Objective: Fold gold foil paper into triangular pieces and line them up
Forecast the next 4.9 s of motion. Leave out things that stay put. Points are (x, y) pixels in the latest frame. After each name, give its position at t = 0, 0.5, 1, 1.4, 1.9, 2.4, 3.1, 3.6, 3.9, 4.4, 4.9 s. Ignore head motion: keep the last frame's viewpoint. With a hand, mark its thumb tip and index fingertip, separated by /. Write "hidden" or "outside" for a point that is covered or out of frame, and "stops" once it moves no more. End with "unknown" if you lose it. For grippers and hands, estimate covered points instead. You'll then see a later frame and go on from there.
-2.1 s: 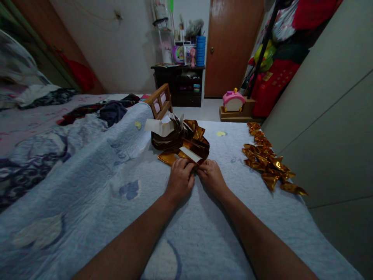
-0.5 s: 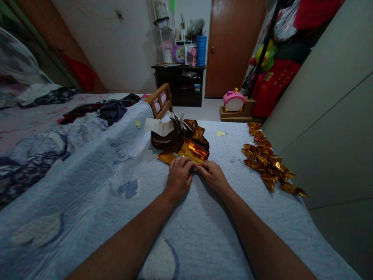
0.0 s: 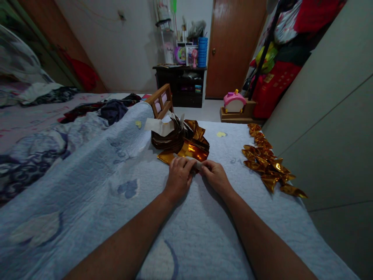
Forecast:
gold foil sheet with white back: (198, 165) (206, 156) (209, 164) (214, 189) (205, 191) (204, 194) (210, 196) (211, 201) (206, 194) (205, 193) (209, 192)
left hand: (189, 172)/(197, 162) (190, 170)/(195, 169) (187, 169)/(193, 167) (195, 169)/(203, 171) (201, 178)/(201, 170) (199, 177)/(206, 177) (199, 178)/(205, 170) (201, 183)/(207, 173) (200, 186)/(205, 178) (201, 175)/(205, 184) (203, 190)/(203, 191)
right hand: (201, 167)/(198, 170) (211, 159)/(214, 159) (218, 159)/(220, 146) (216, 176)/(216, 153) (213, 184)/(213, 171) (213, 186)/(209, 170) (213, 192)/(205, 174) (217, 205)/(201, 197) (214, 202)/(205, 208) (212, 192)/(211, 200) (216, 188)/(214, 180)

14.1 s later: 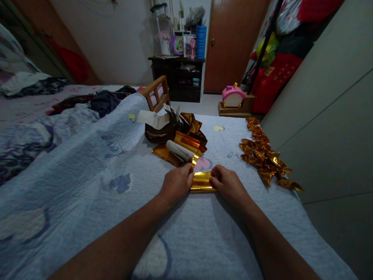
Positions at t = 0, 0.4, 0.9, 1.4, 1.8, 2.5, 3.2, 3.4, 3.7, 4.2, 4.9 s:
left hand: (192, 174)/(192, 174) (192, 174)/(192, 174) (194, 174)/(196, 176) (195, 179)/(199, 180) (199, 182)/(200, 180) (199, 189)/(204, 177) (195, 193)/(205, 177) stops
right hand: (213, 179)/(211, 178) (212, 179)/(209, 178) (213, 180)/(210, 179) (213, 179)/(210, 179) (211, 178)/(208, 179) (205, 183)/(204, 181) (201, 192)/(204, 177) (206, 192)/(205, 175) (212, 192)/(205, 172) (221, 190)/(206, 173) (200, 189)/(197, 184)

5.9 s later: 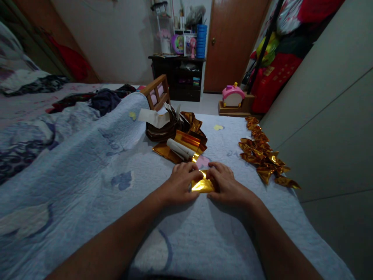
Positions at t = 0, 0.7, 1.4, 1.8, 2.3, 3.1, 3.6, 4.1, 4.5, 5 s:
left hand: (197, 193)/(202, 180) (200, 192)/(204, 188) (201, 191)/(203, 187) (200, 191)/(203, 186) (200, 189)/(205, 183) (205, 194)/(204, 181) (200, 185)/(202, 186) (201, 184)/(198, 187) (199, 183)/(197, 186) (197, 182)/(195, 185)
right hand: (210, 194)/(206, 179) (208, 189)/(202, 180) (208, 188)/(200, 179) (210, 187)/(201, 181) (208, 189)/(200, 181) (211, 180)/(205, 181) (210, 184)/(207, 189) (212, 182)/(210, 187) (211, 181)/(210, 187) (212, 180)/(212, 185)

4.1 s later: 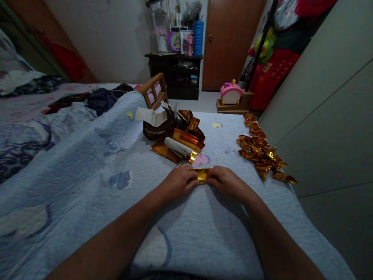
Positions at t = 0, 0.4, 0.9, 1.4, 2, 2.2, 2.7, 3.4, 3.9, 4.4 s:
right hand: (210, 179)/(208, 184) (210, 179)/(208, 185) (210, 178)/(210, 182) (210, 178)/(210, 183) (210, 177)/(210, 184) (210, 178)/(210, 183) (209, 178)/(211, 182) (210, 177)/(209, 181) (210, 177)/(208, 179) (208, 177)/(208, 176)

